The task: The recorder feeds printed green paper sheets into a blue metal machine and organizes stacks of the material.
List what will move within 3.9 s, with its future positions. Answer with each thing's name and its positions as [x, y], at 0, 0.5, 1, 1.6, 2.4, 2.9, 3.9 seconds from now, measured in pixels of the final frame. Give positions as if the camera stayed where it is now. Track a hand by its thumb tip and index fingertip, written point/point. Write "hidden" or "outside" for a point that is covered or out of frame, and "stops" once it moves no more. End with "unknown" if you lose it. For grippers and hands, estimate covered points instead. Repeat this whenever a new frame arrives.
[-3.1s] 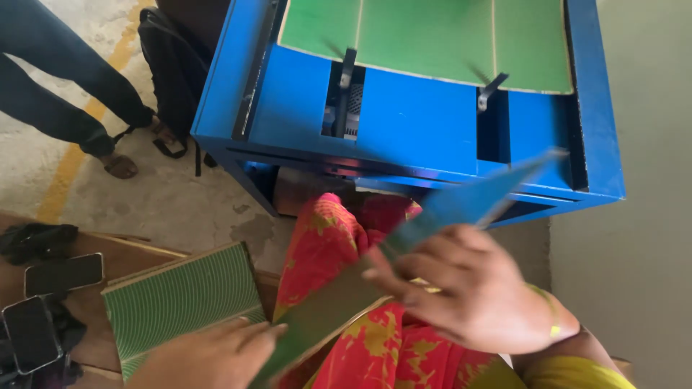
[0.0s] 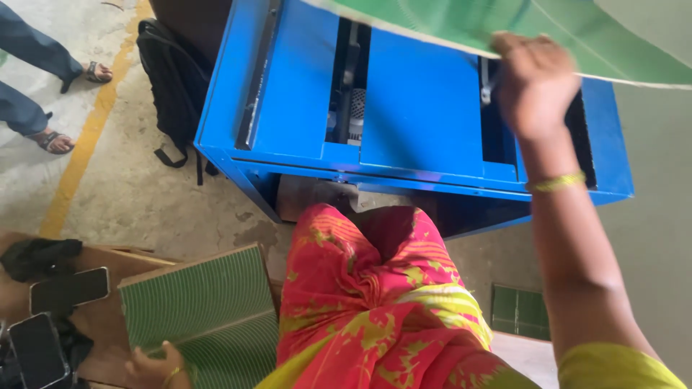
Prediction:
green leaf-print paper sheet: [508, 27] [439, 52] [422, 78] [427, 66] [435, 34] hidden hidden
green leaf-print paper sheet: [203, 322] [203, 322] [198, 323] [205, 323] [195, 325] [165, 205] [221, 223]
right hand: [516, 57]/[501, 47] [419, 107]/[416, 85] [395, 153]/[400, 124] [393, 150]/[407, 119] [365, 217]/[359, 202] [313, 272]/[309, 227] [418, 228]/[446, 197]

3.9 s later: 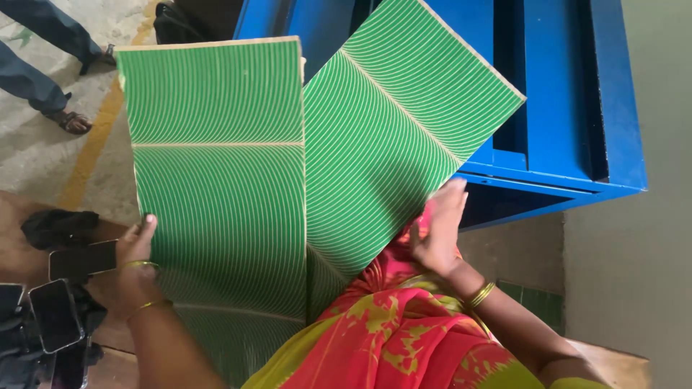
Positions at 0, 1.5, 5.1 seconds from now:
green leaf-print paper sheet: [384, 162] [521, 24] hidden
green leaf-print paper sheet: [220, 205] [185, 246] hidden
green leaf-print paper sheet: hidden [257, 280] [214, 294]
left hand: [150, 217]/[155, 218] [141, 260]/[163, 264] [161, 311]/[146, 329]
right hand: [418, 218]/[448, 187] [503, 48]/[491, 17] unknown

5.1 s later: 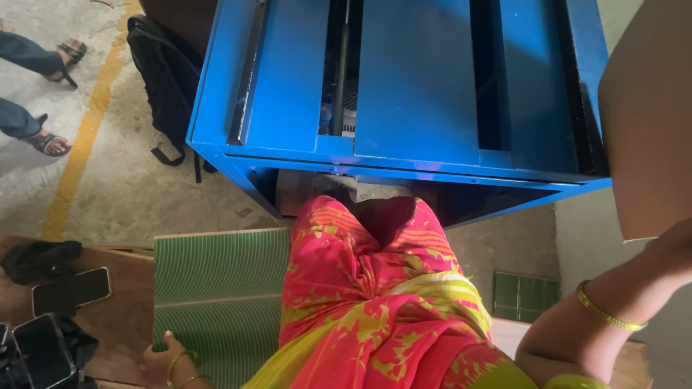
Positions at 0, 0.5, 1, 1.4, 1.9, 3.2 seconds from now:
green leaf-print paper sheet: hidden hidden [652, 124] [633, 73] [446, 21] [429, 47]
green leaf-print paper sheet: [220, 308] [219, 307] [217, 307] [212, 311] [214, 314] [163, 241]
left hand: [168, 329]/[154, 348] [169, 328]/[154, 345] [166, 329]/[148, 346] [154, 343]/[143, 353] [147, 356]/[138, 357] [54, 270]/[37, 278]

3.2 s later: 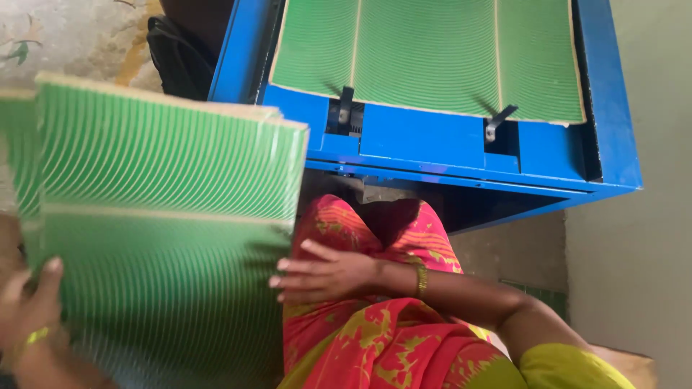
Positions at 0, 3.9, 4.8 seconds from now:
green leaf-print paper sheet: [168, 243] [572, 62] [421, 70]
green leaf-print paper sheet: [19, 151] [302, 297] [297, 289]
left hand: [62, 271]/[45, 279] [243, 284]/[240, 293] [238, 286]/[238, 292]
right hand: [307, 290]/[279, 288] [600, 130]/[601, 106] [411, 147]/[422, 116]

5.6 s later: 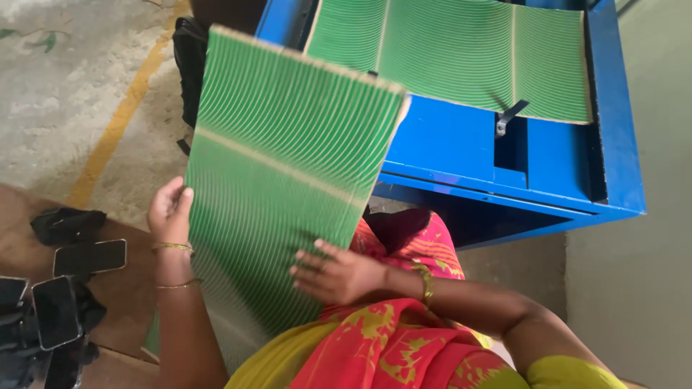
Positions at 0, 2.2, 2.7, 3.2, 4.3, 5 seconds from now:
green leaf-print paper sheet: [276, 205] hidden hidden hidden [420, 75] [423, 5]
left hand: [185, 192]/[178, 183] [249, 303]/[218, 303] [253, 303]/[201, 305] [256, 326]/[196, 314] [255, 330]/[193, 321] [254, 332]/[193, 322]

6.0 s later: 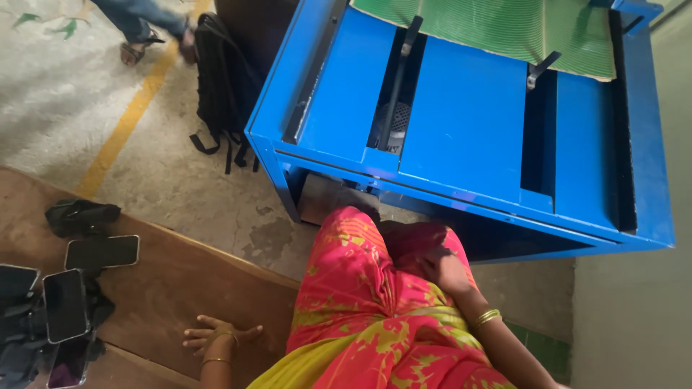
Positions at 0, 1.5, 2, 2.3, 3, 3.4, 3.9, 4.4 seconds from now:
left hand: [260, 327]/[196, 317] [350, 258]/[348, 243] [432, 254]/[429, 187] [478, 343]/[410, 215] outside [68, 327]/outside [54, 349]/[22, 279] outside
right hand: [420, 260]/[419, 252] [417, 257]/[418, 253] [416, 260]/[416, 250] [415, 260]/[414, 255] [402, 260]/[404, 257] [413, 246]/[412, 240] [389, 277]/[382, 277] [379, 310]/[370, 308]

